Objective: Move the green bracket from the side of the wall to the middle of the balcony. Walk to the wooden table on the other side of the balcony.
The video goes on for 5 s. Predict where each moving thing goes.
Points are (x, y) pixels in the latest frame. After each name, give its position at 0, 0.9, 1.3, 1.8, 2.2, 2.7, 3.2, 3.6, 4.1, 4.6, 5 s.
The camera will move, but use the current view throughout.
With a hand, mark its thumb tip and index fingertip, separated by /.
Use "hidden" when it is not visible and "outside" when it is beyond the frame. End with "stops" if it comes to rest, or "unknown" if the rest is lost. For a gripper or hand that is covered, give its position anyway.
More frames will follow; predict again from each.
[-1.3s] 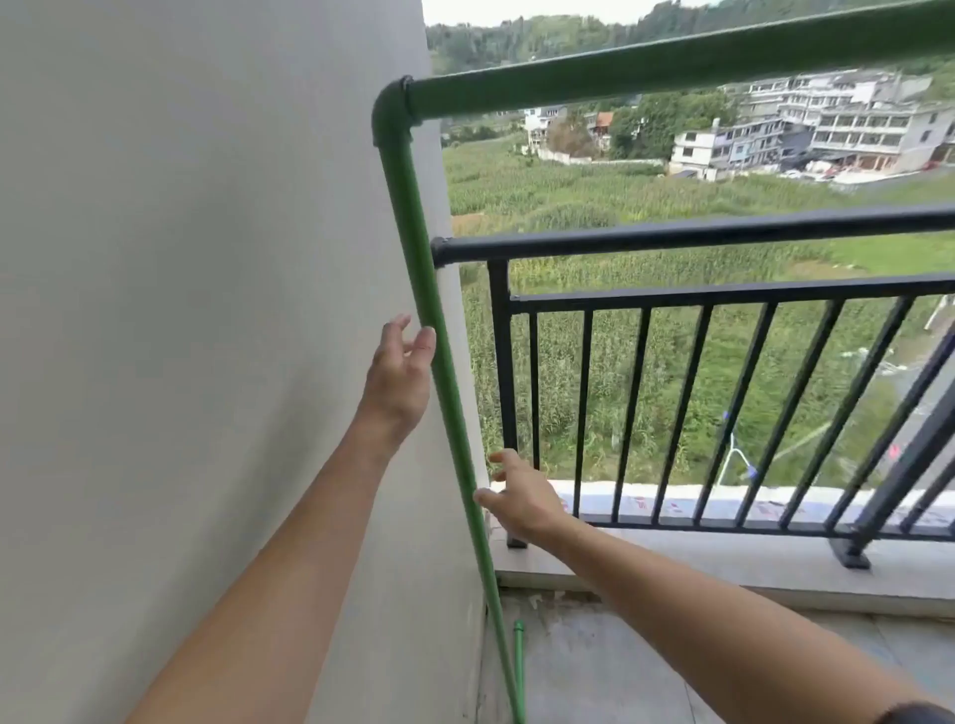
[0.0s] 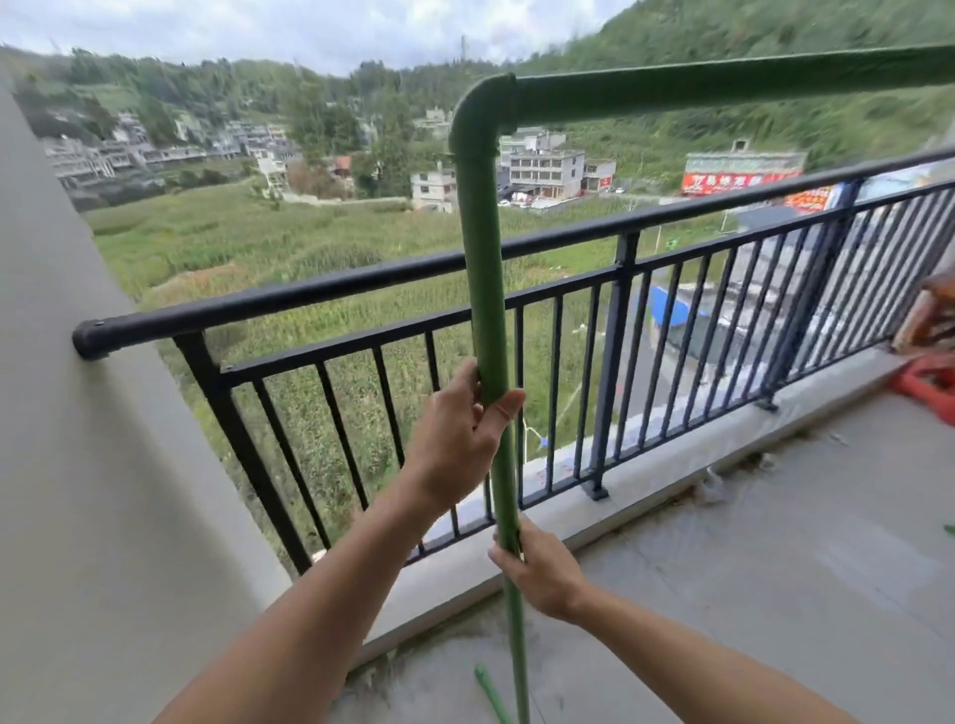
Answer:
green pipe rack: (491, 343) (954, 283) outside outside (954, 259) (837, 249) (743, 227) (762, 234) outside stops
left hand: (525, 392)/(512, 386) outside/(933, 328) outside outside outside (863, 257)/(853, 254) (760, 235)/(752, 236) (767, 253)/(756, 259) (839, 453)/(834, 457) outside outside
right hand: (489, 545)/(501, 547) (815, 483)/(828, 481) (865, 435)/(878, 437) (891, 409)/(908, 409) (867, 420)/(872, 421) (771, 386)/(774, 386) (706, 351)/(709, 350) (733, 368)/(731, 373) outside outside outside

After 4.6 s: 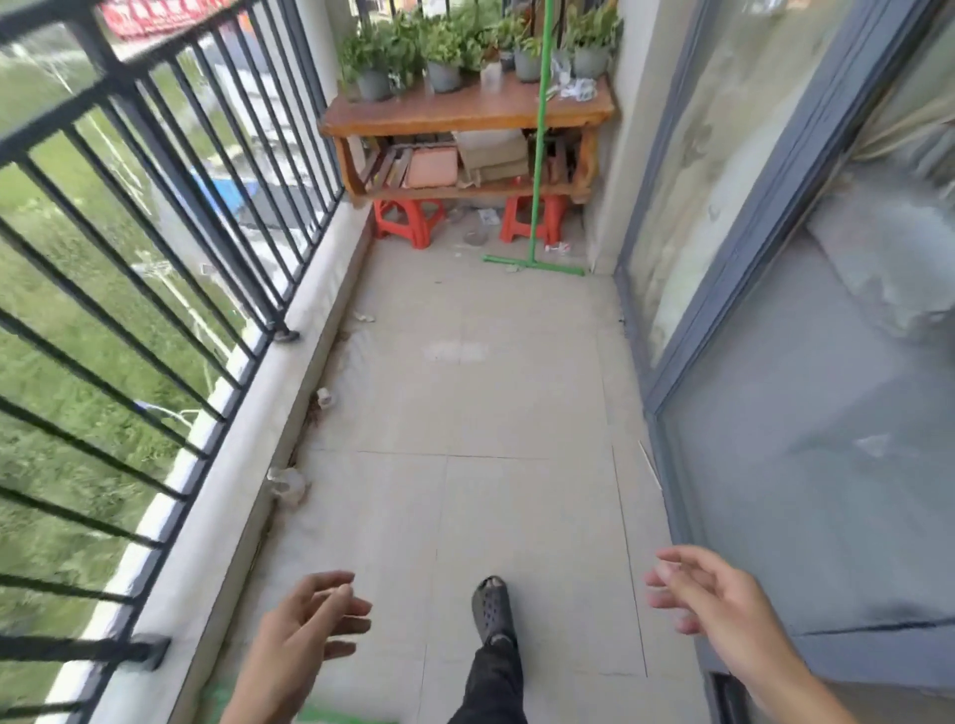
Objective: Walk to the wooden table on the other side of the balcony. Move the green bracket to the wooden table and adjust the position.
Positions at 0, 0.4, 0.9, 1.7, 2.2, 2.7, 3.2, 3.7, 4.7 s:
green pipe rack: (540, 134) (540, 134) (540, 134) (540, 134) (540, 134) outside outside outside outside
left hand: (350, 595)/(361, 587) (429, 319)/(437, 321) (478, 192)/(484, 196) (505, 63)/(508, 65) outside outside outside outside outside
right hand: (663, 571)/(655, 560) (662, 361)/(658, 353) (651, 214)/(649, 211) (617, 79)/(615, 77) (592, 34)/(590, 34) (548, 13)/(547, 15) (493, 13)/(495, 15) (419, 4)/(421, 6) (339, 14)/(340, 16)

